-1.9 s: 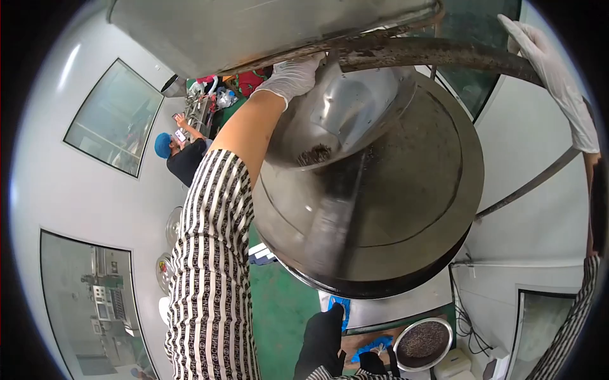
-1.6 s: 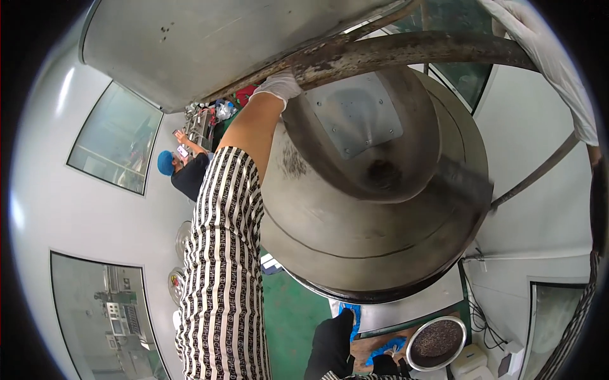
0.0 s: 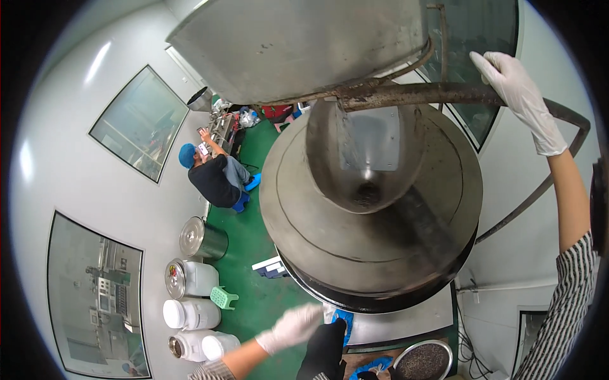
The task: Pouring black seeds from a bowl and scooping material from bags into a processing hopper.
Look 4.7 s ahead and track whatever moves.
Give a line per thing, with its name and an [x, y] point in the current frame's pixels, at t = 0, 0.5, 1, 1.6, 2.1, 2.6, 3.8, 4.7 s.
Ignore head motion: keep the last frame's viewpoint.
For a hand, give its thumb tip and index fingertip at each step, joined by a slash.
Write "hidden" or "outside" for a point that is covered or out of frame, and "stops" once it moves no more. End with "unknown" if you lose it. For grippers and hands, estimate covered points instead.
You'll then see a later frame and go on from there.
left hand: [318, 318]/[327, 307] [349, 354]/[348, 345] [324, 354]/[325, 346] [306, 362]/[303, 354] [302, 347]/[301, 337] [298, 357]/[298, 348] outside [310, 366]/[311, 370]
right hand: [473, 57]/[497, 76] [463, 73]/[477, 90] [466, 58]/[477, 69] [409, 341]/[407, 337] outside outside [419, 375]/[417, 377] [417, 366]/[417, 367]

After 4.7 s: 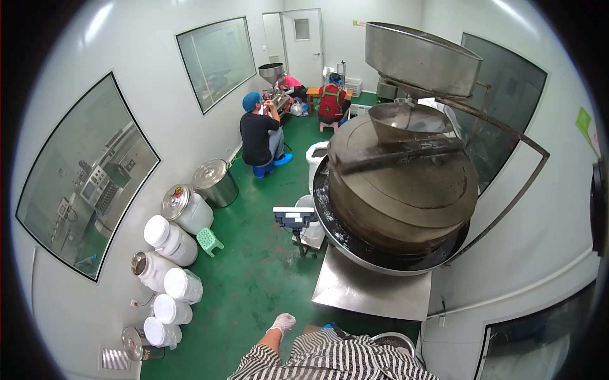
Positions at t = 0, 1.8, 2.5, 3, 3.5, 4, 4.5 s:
large stainless steel bowl: [392, 345] [392, 345] [382, 354] [391, 351] [407, 335] [385, 340] outside
left hand: [295, 319]/[293, 324] [305, 328]/[302, 326] [377, 330]/[384, 320] [379, 323]/[374, 321] [338, 285]/[331, 281] [284, 318]/[275, 312] outside
right hand: [393, 350]/[392, 353] outside outside outside [384, 377]/[382, 375] [406, 350]/[398, 345] [344, 374]/[342, 371]

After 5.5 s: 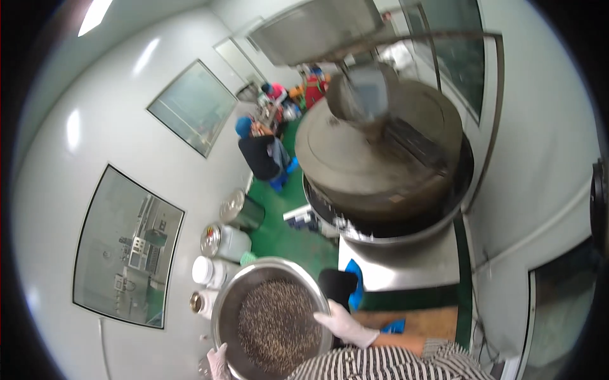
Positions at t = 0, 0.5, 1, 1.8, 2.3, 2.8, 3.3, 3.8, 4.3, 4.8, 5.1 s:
large stainless steel bowl: [272, 321] [252, 235] [176, 64] [206, 21] [222, 4] outside outside outside outside outside outside
left hand: [223, 345]/[223, 346] [207, 276]/[209, 276] [123, 114]/[131, 114] [150, 20]/[151, 23] outside outside outside outside outside outside outside
right hand: [314, 314]/[314, 311] [304, 218]/[305, 219] [238, 40]/[236, 42] [254, 3]/[246, 7] [259, 5]/[255, 7] outside outside [270, 5]/[255, 2] [258, 12]/[249, 11] [262, 4]/[252, 5] [267, 1]/[255, 4]

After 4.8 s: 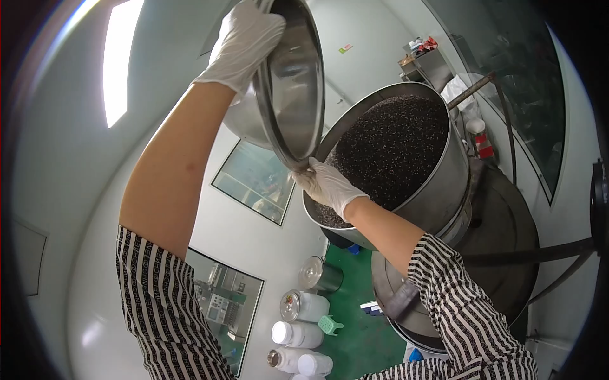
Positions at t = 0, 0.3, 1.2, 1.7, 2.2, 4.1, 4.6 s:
large stainless steel bowl: [278, 84] [251, 103] [272, 177] [369, 16] hidden outside outside
left hand: [260, 24]/[252, 23] [191, 68]/[186, 79] [228, 212]/[236, 206] [227, 140]/[246, 136] [390, 228]/[379, 220] unknown
right hand: [308, 159]/[297, 166] [313, 155]/[299, 163] [263, 180]/[265, 182] unknown

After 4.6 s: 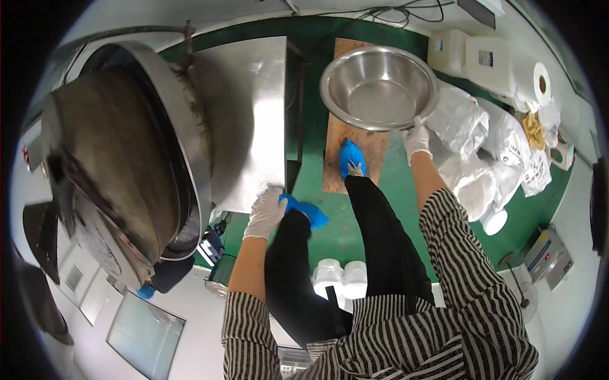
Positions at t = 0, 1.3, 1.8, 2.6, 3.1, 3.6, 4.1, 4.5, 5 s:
large stainless steel bowl: [379, 88] [375, 116] stops
left hand: [285, 200]/[280, 190] [277, 160]/[260, 158] [316, 208]/[312, 203] [434, 252]/[438, 246] [393, 194]/[387, 196] [461, 194]/[457, 186] [443, 194]/[430, 189] [446, 191]/[439, 184] [448, 168]/[442, 159]
right hand: [402, 129]/[409, 124] [331, 265]/[325, 254] [399, 245]/[399, 244] [424, 244]/[423, 244] [450, 231]/[447, 230] [471, 192]/[475, 188] [477, 205]/[475, 202] [470, 206]/[469, 201] [470, 220]/[467, 217]

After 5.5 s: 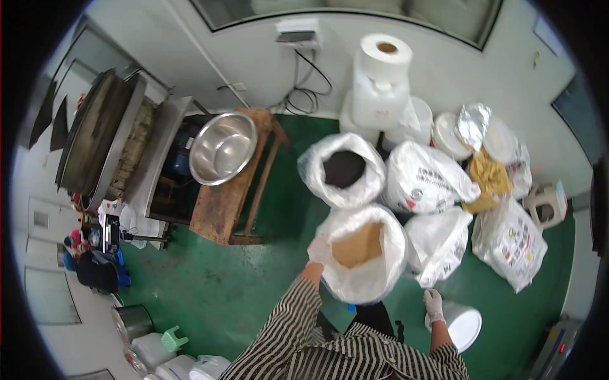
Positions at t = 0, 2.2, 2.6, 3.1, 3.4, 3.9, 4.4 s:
left hand: [328, 241]/[325, 239] [164, 318]/[166, 320] [117, 279]/[118, 280] [116, 260]/[117, 261] [110, 245]/[111, 246] [105, 219]/[107, 221] [109, 189]/[110, 191]
right hand: [426, 291]/[425, 291] [131, 266]/[134, 265] [132, 253]/[137, 253] [111, 218]/[112, 220] [111, 208]/[111, 210] [114, 201]/[117, 203] [113, 194]/[114, 197]

